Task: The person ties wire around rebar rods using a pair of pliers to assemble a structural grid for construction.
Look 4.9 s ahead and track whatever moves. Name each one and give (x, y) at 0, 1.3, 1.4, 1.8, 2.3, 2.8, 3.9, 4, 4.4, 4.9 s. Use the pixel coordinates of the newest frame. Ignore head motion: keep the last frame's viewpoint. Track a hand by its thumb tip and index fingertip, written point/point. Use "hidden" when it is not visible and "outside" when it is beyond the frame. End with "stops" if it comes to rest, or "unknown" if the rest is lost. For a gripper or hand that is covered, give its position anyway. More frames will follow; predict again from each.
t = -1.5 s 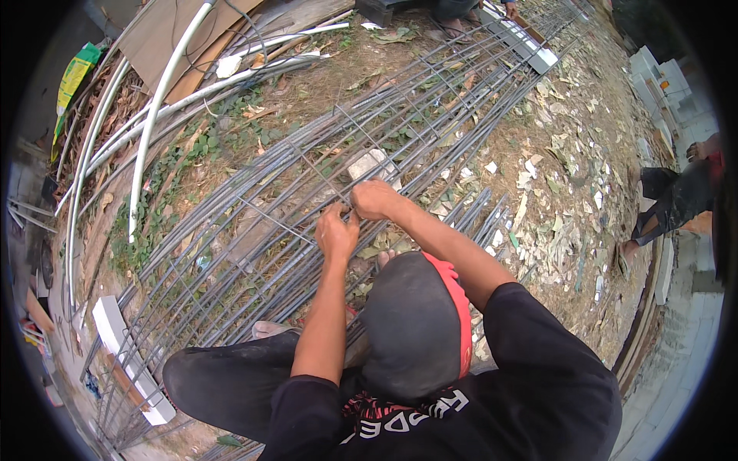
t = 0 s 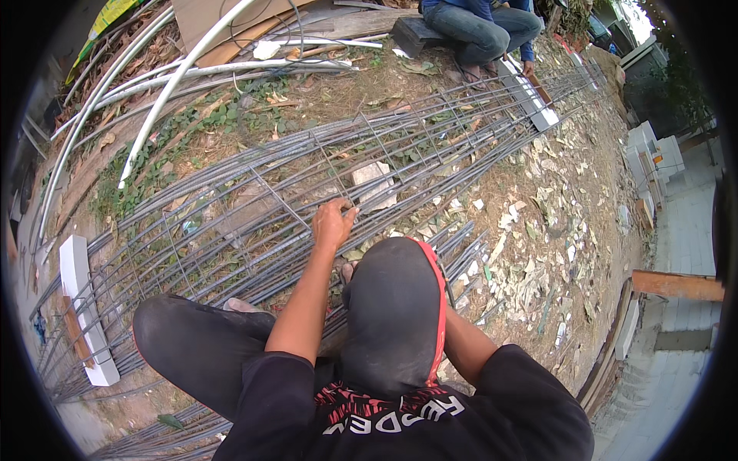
metal pliers with dark and orange handles: hidden (441, 270) (437, 271) (426, 236) (385, 226) (376, 230) (373, 232) (374, 231) (377, 229) (375, 225)
left hand: (356, 212)/(348, 209) (347, 190)/(342, 206) (344, 189)/(338, 208) (350, 194)/(343, 212) (356, 194)/(350, 211) (355, 194)/(350, 211) stops
right hand: (385, 264)/(378, 266) (436, 285)/(455, 275) (429, 293)/(447, 282) (429, 265)/(421, 271) (395, 242)/(394, 219) (376, 259)/(374, 239) (379, 252)/(390, 245) (382, 257)/(392, 248) (383, 254)/(387, 241) (382, 236)/(385, 226)

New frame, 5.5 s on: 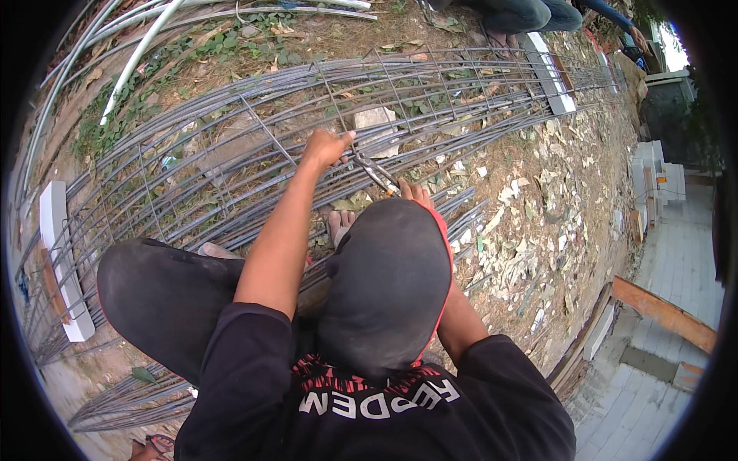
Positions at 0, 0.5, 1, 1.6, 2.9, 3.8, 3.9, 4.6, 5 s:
metal pliers with dark and orange handles: (379, 176) (372, 178) (368, 181) (376, 175) (404, 125) stops
thin tie wire: (353, 149) (347, 152) (340, 148) hidden hidden (380, 132) (366, 139) (130, 167) (200, 185)
left hand: (354, 135)/(344, 154) (348, 135)/(338, 155) (342, 132)/(328, 143) (354, 163)/(360, 172) (299, 145)/(325, 158) (367, 107)/(393, 104) (341, 101)/(388, 102) (37, 193)/(68, 209) (75, 108)/(104, 137)
right hand: (387, 200)/(404, 180) (386, 199)/(395, 193) (374, 201)/(385, 196) (385, 202)/(394, 193) (349, 187)/(336, 173) (421, 150)/(395, 131) (405, 160)/(374, 145) (247, 153)/(245, 145) (286, 214)/(286, 227)

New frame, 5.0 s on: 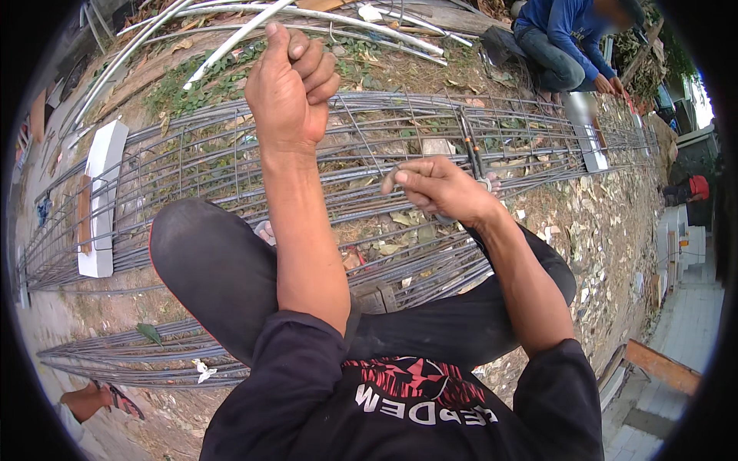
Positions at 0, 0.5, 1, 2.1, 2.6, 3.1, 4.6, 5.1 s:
thin tie wire: (352, 127) (390, 146) (370, 187) (359, 178) (357, 174) (364, 176) (366, 185) (363, 188)
left hand: (276, 21)/(299, 54) (364, 136)/(349, 142) (365, 165)/(353, 165) (357, 174)/(346, 175) (360, 181)/(349, 176) (359, 179)/(349, 177) (367, 180)/(358, 178) (368, 166)/(360, 176)
right hand: (397, 179)/(388, 193) (424, 161)/(415, 163) (383, 209)/(376, 210) (367, 191)/(366, 194) (364, 165)/(364, 161) (373, 187)/(376, 178) (366, 197)/(371, 198) (368, 195)/(369, 209)

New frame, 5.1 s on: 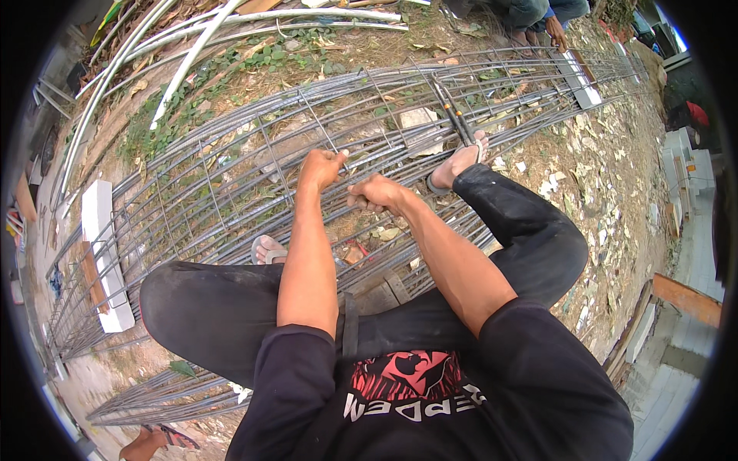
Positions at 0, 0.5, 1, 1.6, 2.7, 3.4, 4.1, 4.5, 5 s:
metal pliers with dark and orange handles: (451, 112) (446, 97) (425, 147) (370, 192) (373, 194) (377, 192) (378, 191) (374, 195) (378, 209)
thin tie wire: (348, 176) (346, 158) (347, 161) stops
right hand: (355, 183)/(360, 197) (441, 114)/(455, 102) (420, 142)/(428, 153) (379, 213)/(379, 207) (375, 206)/(383, 209) (380, 208)/(394, 202) (387, 203)/(396, 196) (372, 218)/(385, 211) (367, 196)/(370, 220)

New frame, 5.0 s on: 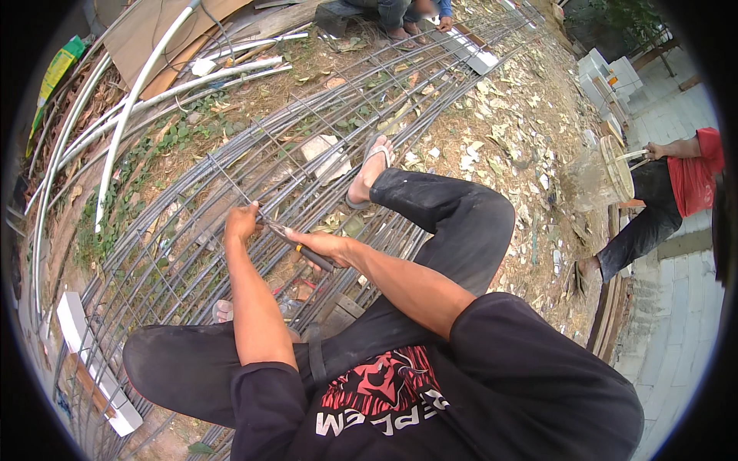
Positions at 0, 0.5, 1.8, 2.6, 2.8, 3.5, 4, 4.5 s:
metal pliers with dark and orange handles: (297, 245) (284, 237) (294, 153) stops
thin tie wire: (261, 218) (243, 196) (213, 191) (263, 274) (241, 267) (232, 261) (238, 258) (231, 271)
left hand: (255, 204)/(256, 217) (236, 186)/(245, 206) (199, 189)/(209, 180) (236, 274)/(214, 264) (230, 263)/(206, 262) (218, 266)/(207, 272) (226, 264)/(211, 265) (223, 259)/(207, 265)
right hand: (285, 238)/(299, 258) (279, 233)/(273, 248) (209, 190)/(209, 199) (274, 286)/(272, 289) (258, 267)/(258, 270) (243, 251)/(243, 259) (256, 245)/(251, 250) (246, 279)/(242, 286)

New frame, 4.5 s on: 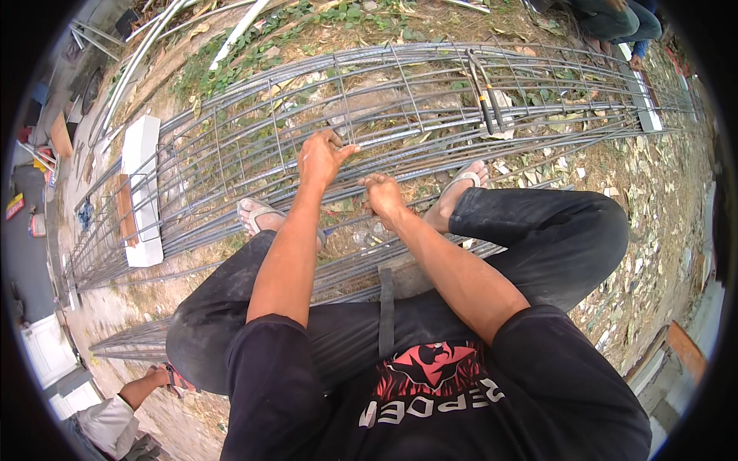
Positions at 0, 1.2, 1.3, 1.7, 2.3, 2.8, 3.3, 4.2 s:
thin tie wire: (357, 165) (359, 151) (357, 149) (359, 140) (357, 141) (356, 145) (358, 150) (353, 156)
right hand: (367, 180)/(359, 185) (361, 156)/(357, 160) (366, 152)/(366, 154) (370, 134)/(369, 132) (370, 134)/(368, 133) (366, 137)/(365, 135) (364, 142)/(370, 138) (361, 159)/(368, 163)

